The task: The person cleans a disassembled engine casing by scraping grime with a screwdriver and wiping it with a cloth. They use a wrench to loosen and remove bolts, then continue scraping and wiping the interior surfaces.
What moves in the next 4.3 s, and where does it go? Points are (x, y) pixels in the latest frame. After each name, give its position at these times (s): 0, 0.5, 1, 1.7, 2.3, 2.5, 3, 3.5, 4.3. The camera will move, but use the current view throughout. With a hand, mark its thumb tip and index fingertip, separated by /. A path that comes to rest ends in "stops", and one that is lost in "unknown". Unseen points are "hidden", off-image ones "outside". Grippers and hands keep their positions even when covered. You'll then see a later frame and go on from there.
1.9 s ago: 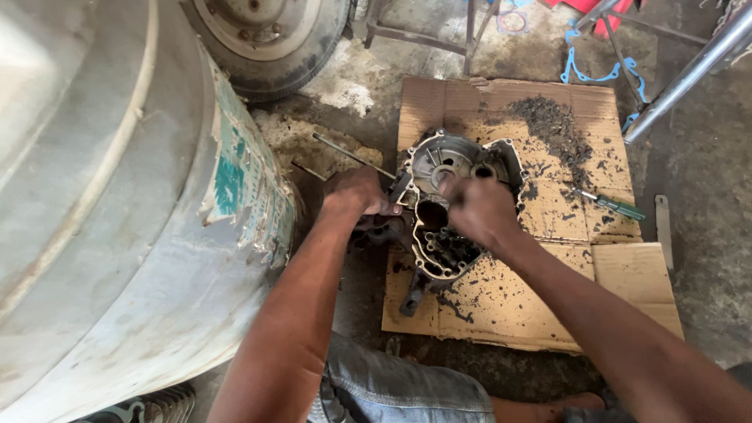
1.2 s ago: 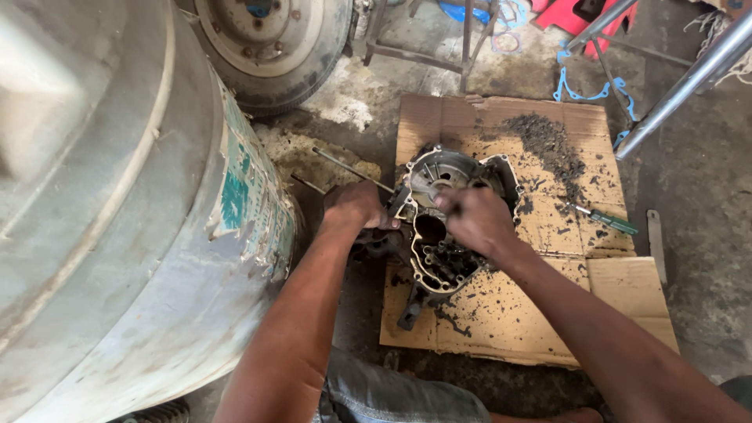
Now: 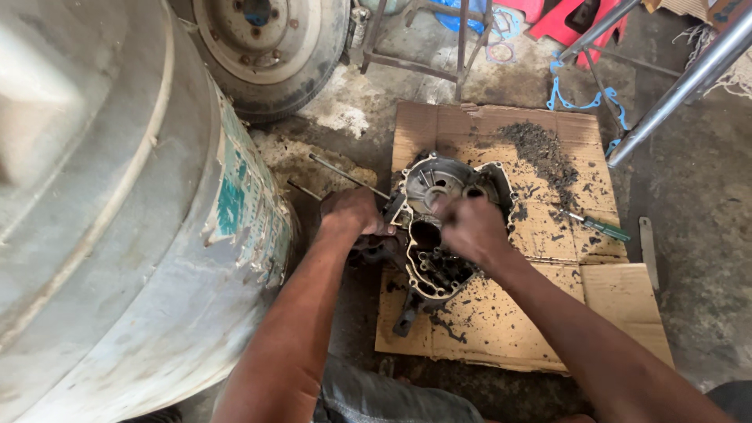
silver open-end wrench: (435, 204) (421, 204) (509, 221) (534, 171) (497, 155) (501, 154) (488, 181) stops
dark brown cloth: (370, 249) (367, 246) (371, 228) (394, 201) (353, 228) stops
left hand: (395, 235)/(366, 213) (390, 229)/(361, 219) (375, 227)/(378, 219) (396, 212)/(397, 192) (425, 207)/(393, 185) (426, 207)/(394, 182) (427, 209)/(396, 182) (425, 211)/(396, 190) (431, 209)/(401, 182)
right hand: (444, 214)/(438, 206) (450, 219)/(437, 208) (519, 231)/(515, 228) (542, 196)/(534, 184) (494, 179)/(491, 186) (497, 178)/(493, 187) (501, 175)/(498, 186) (496, 185)/(494, 197) (497, 185)/(498, 197)

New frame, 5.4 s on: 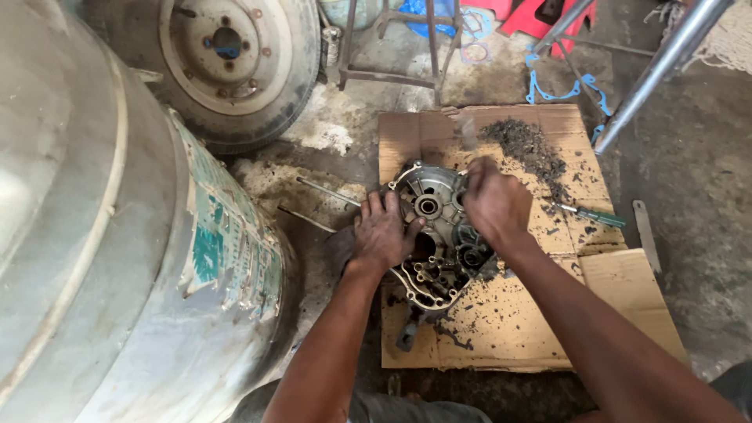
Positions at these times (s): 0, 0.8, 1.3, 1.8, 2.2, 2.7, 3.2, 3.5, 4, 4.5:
silver open-end wrench: (471, 147) (441, 167) (458, 146) (440, 159) (435, 163) (475, 139) (455, 129) (446, 116) (467, 115) (450, 135)
right hand: (468, 177)/(472, 193) (450, 191)/(456, 196) (455, 178)/(458, 182) (445, 187)/(450, 185) (445, 202)/(445, 197) (467, 181)/(477, 156) (468, 166)/(466, 145) (460, 148)/(458, 130) (454, 135)/(457, 123) (436, 175)/(452, 164)

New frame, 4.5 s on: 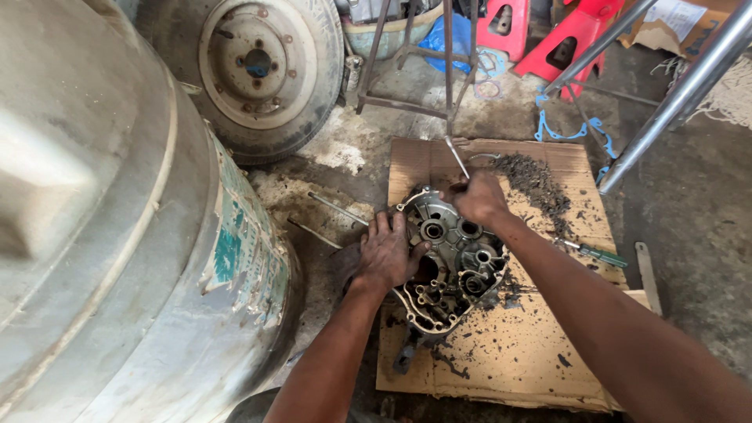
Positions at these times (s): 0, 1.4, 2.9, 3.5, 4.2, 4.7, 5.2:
silver open-end wrench: (459, 162) (457, 169) (437, 201) (460, 178) (447, 174) (441, 190) (502, 244)
dark brown cloth: (345, 264) (346, 266) (345, 264) (344, 267) (344, 264) (345, 262) (359, 250)
left hand: (431, 245)/(397, 212) (433, 244)/(397, 211) (432, 245)/(397, 210) (431, 247)/(395, 212) (429, 244)/(396, 213) (424, 237)/(395, 210) (413, 237)/(392, 212)
right hand: (444, 199)/(460, 190) (460, 178)/(452, 185) (450, 216)/(451, 210) (463, 196)/(458, 200) (458, 197)/(453, 191) (452, 212)/(450, 206) (516, 256)/(516, 255)

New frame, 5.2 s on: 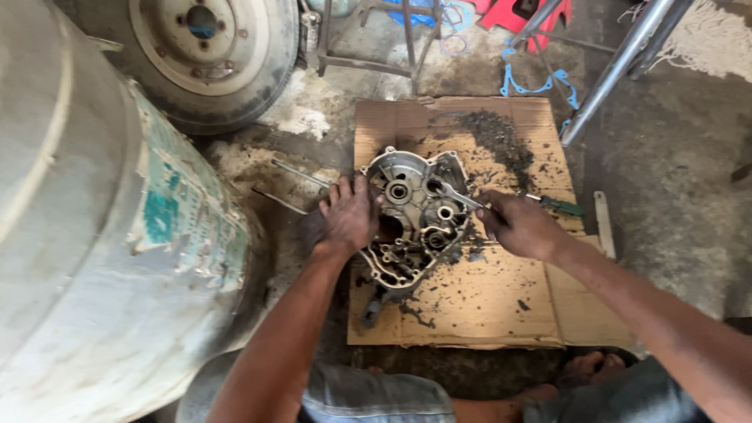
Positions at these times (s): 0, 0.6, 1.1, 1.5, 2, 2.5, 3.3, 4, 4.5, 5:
silver open-end wrench: (465, 201) (506, 191) (516, 176) (548, 172) (546, 164) (542, 173) (529, 183) (502, 177) (505, 199) (514, 195)
dark brown cloth: (326, 215) (341, 194) (401, 202) (406, 220) (415, 232) (416, 209) (427, 208) (420, 254) (414, 232) (391, 261)
left hand: (381, 200)/(360, 177) (361, 186)/(344, 185) (402, 169)/(400, 160) (479, 198)/(473, 165) (445, 260)/(437, 269) (482, 229)/(468, 184) (471, 201)/(470, 182) (435, 253)/(432, 237) (462, 247)/(473, 211) (384, 305)/(389, 296)
right hand: (478, 211)/(480, 211) (520, 206)/(513, 214) (535, 199)/(524, 200) (555, 180)/(555, 182) (555, 178)/(550, 186) (550, 183)/(549, 186) (536, 192)/(535, 193) (517, 191)/(513, 202) (517, 208)/(518, 212) (527, 208)/(529, 214)

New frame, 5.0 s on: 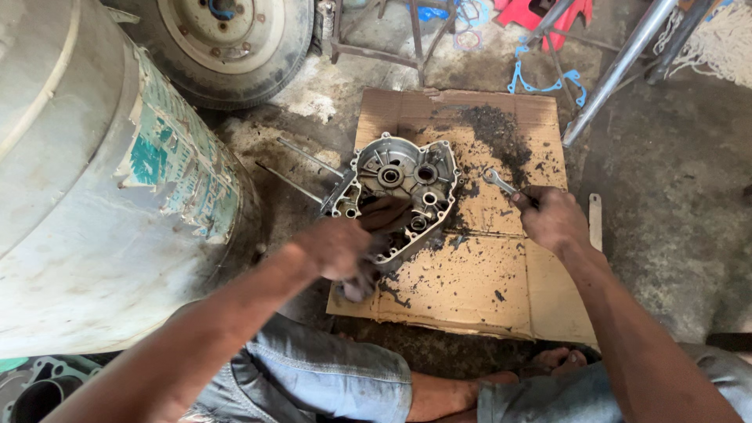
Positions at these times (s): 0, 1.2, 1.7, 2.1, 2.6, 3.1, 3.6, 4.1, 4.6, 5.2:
metal engine casing: (395, 202) (395, 202) (395, 202) (395, 202) (395, 202) (395, 202) (395, 202) (414, 179) (432, 153) (427, 172)
silver open-end wrench: (504, 186) (469, 200) (471, 203) (472, 210) (416, 249) (461, 184) (451, 204) (466, 171) (568, 141) (517, 264)
dark brown cloth: (374, 235) (297, 184) (368, 239) (354, 259) (398, 224) (430, 208) (468, 261) (488, 220) (537, 185) (546, 269)
left hand: (362, 273)/(369, 268) (327, 194)/(319, 205) (367, 253)/(388, 238) (425, 266)/(424, 272) (416, 235)/(420, 224) (437, 222)/(449, 204) (304, 192)/(335, 148) (330, 198)/(326, 182) (360, 217)/(343, 202) (353, 253)/(345, 215)
right hand: (514, 199)/(518, 207) (481, 209)/(490, 222) (483, 211)/(493, 216) (484, 216)/(491, 226) (424, 254)/(425, 268) (435, 210)/(428, 215) (432, 242)/(458, 218) (479, 214)/(482, 175) (546, 173)/(573, 158) (531, 252)/(520, 237)

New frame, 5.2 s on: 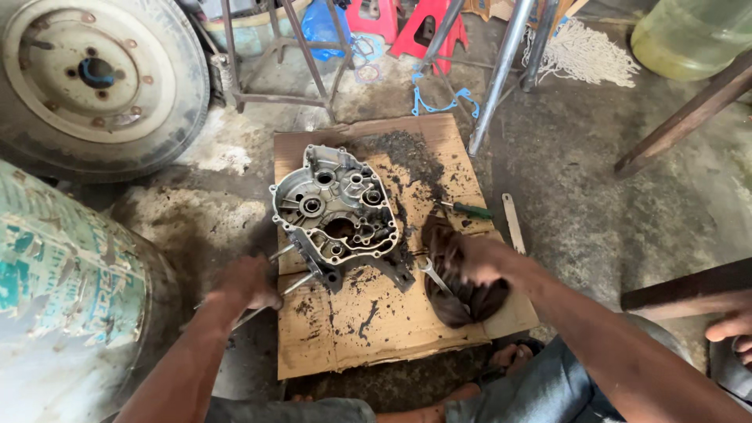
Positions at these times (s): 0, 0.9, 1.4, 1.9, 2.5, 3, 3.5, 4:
dark brown cloth: (465, 282) (449, 277) stops
flat metal scraper blade: (513, 223) (496, 220) (519, 189) (428, 221) (432, 211) (429, 222) (435, 225) (417, 250)
left hand: (279, 309)/(264, 269) (289, 295)/(275, 268) (288, 298)/(271, 262) (288, 291)/(272, 262) (291, 294)/(274, 266) (293, 296)/(275, 266) (292, 295)/(274, 265) (285, 281)/(275, 268)
right hand: (452, 265)/(441, 252) (500, 231)/(521, 220) (516, 188)/(524, 172) (424, 219)/(425, 218) (427, 215)/(425, 210) (430, 220)/(429, 208) (432, 220)/(443, 205) (415, 251)/(417, 239)

